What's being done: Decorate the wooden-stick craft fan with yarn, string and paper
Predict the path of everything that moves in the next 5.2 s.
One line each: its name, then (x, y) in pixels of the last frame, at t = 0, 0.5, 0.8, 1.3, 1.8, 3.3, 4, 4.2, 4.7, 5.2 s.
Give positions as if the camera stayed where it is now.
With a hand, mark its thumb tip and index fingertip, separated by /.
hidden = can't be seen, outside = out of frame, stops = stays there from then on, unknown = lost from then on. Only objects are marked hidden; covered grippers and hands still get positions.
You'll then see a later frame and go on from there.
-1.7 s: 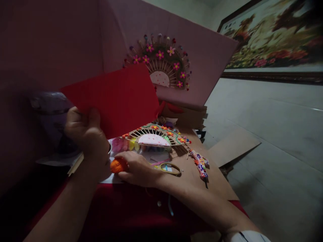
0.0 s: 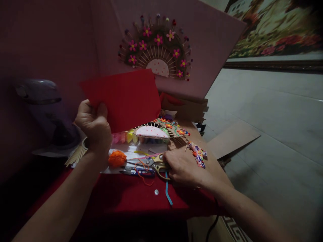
red paper sheet: (124, 101) (126, 102) (129, 105) (142, 108) (148, 121) stops
large gold-handled scissors: (154, 163) (169, 160) (176, 159) (198, 167) (207, 173) (167, 204) (152, 186) (150, 182) (149, 179) (152, 179)
orange yarn ball: (118, 159) (118, 159) (118, 159) (118, 159) (118, 159) (124, 101) (125, 100) (125, 101) (123, 101) (120, 98)
left hand: (107, 105)/(102, 104) (110, 107)/(105, 104) (114, 108)/(110, 106) (128, 108)/(125, 100) (142, 113)/(139, 105) (124, 94)/(125, 88) (122, 94)/(127, 87) (122, 95)/(126, 87) (122, 94)/(126, 89) (116, 92)/(120, 85)
right hand: (167, 167)/(170, 164) (181, 162)/(172, 151) (189, 164)/(175, 150) (211, 175)/(197, 160) (209, 189)/(199, 167) (194, 207)/(167, 220) (170, 172)/(147, 209) (169, 168)/(143, 198) (167, 164)/(145, 191) (171, 168)/(145, 195)

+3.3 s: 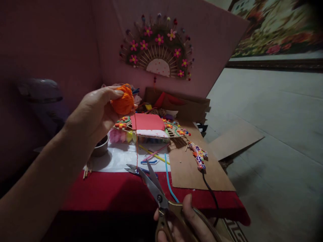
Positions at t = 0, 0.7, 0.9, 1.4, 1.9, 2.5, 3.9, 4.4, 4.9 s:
large gold-handled scissors: (164, 204) (150, 185) (148, 181) (147, 178) (150, 178) (186, 176) (171, 166) (171, 157) (171, 160)
orange yarn ball: (123, 100) (125, 99) (125, 99) (124, 100) (120, 97) (120, 103) (145, 86) (150, 90) (157, 106)
left hand: (122, 93)/(124, 87) (121, 94)/(125, 87) (121, 94)/(125, 87) (121, 93)/(124, 88) (115, 91)/(118, 84) (119, 97)/(120, 93) (149, 75)/(145, 79) (159, 84)/(156, 85) (157, 96)/(156, 93)
right hand: (191, 208)/(165, 220) (169, 172)/(144, 208) (168, 168)/(141, 197) (165, 164)/(143, 191) (170, 168)/(142, 195) (188, 180)/(185, 175) (174, 155)/(173, 156) (176, 155)/(174, 155) (171, 161)/(168, 159)

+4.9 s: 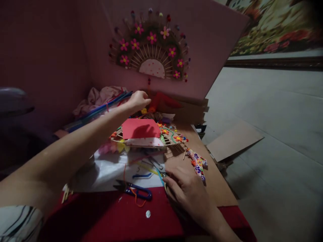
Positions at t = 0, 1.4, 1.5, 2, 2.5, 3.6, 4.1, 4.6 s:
large gold-handled scissors: (166, 177) (187, 190) stops
short orange yarn strand: (133, 193) (136, 195) (136, 194) (137, 194) (146, 161) (149, 157) (150, 162) (160, 167)
left hand: (150, 101)/(149, 98) (123, 187)/(129, 189) (123, 186)/(128, 189) (125, 188)/(129, 191) (148, 155)/(149, 150) (150, 153)/(148, 153) (154, 161)/(150, 161) (152, 165)/(150, 156)
right hand: (166, 178)/(163, 174) (148, 198)/(147, 192) (149, 198)/(148, 192) (154, 197)/(153, 192) (157, 170)/(152, 166) (157, 160)/(153, 157) (148, 172)/(140, 172) (153, 168)/(153, 168)

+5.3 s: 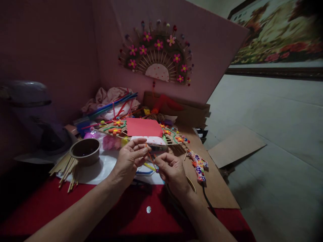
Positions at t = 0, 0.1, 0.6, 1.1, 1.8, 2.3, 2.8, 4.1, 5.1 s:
small blue thread snips: (140, 184) (140, 184) (140, 184) (140, 184) (140, 184) (140, 184) (140, 184) (158, 167) (157, 157)
short orange yarn strand: (151, 157) (151, 157) (149, 157) (154, 156) (153, 155) (157, 156) (149, 151) stops
left hand: (150, 149)/(145, 141) (150, 148)/(144, 139) (146, 147)/(143, 142) (154, 157)/(152, 153) (153, 149)/(151, 153) (160, 156)/(157, 156) (153, 146)/(147, 147) (153, 147)/(150, 149) (157, 154)/(154, 160)
right hand: (155, 158)/(156, 165) (154, 158)/(155, 165) (156, 157)/(156, 163) (158, 156)/(154, 162) (155, 158)/(155, 163) (156, 158)/(157, 165) (173, 157)/(170, 164) (165, 164)/(156, 161) (156, 162)/(154, 157)

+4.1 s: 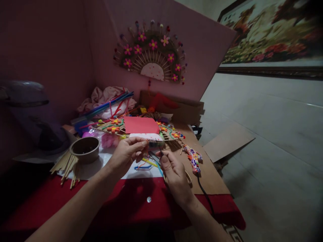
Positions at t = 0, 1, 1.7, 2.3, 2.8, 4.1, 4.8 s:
small blue thread snips: (156, 157) (156, 149) stops
left hand: (151, 142)/(148, 144) (155, 148)/(152, 153) (156, 149)/(154, 153) (151, 143)/(151, 145) (154, 146)/(152, 152) stops
right hand: (162, 156)/(155, 155) (154, 155)/(152, 151) (155, 155)/(153, 151) (157, 157)/(155, 152) (156, 155)/(154, 150) (158, 156)/(156, 151) (158, 155)/(156, 152)

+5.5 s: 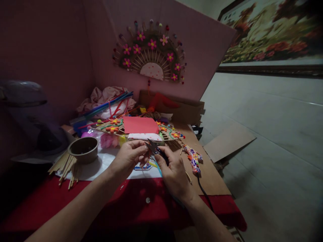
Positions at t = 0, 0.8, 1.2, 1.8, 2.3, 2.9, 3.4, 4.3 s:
small blue thread snips: (156, 149) (156, 149) (155, 147) (155, 147) (155, 148) (159, 146) (169, 156) (146, 169)
left hand: (152, 146)/(150, 149) (152, 146)/(150, 149) (153, 148)/(151, 153) (153, 149)/(151, 153) (152, 148)/(150, 153) (153, 146)/(152, 151) (149, 142)/(147, 146) (147, 142)/(147, 142)
right hand: (157, 154)/(154, 150) (157, 155)/(154, 149) (156, 153)/(153, 148) (156, 153)/(153, 149) (157, 154)/(153, 149) (160, 150)/(156, 147) (170, 156)/(167, 155) (143, 144)/(143, 147)

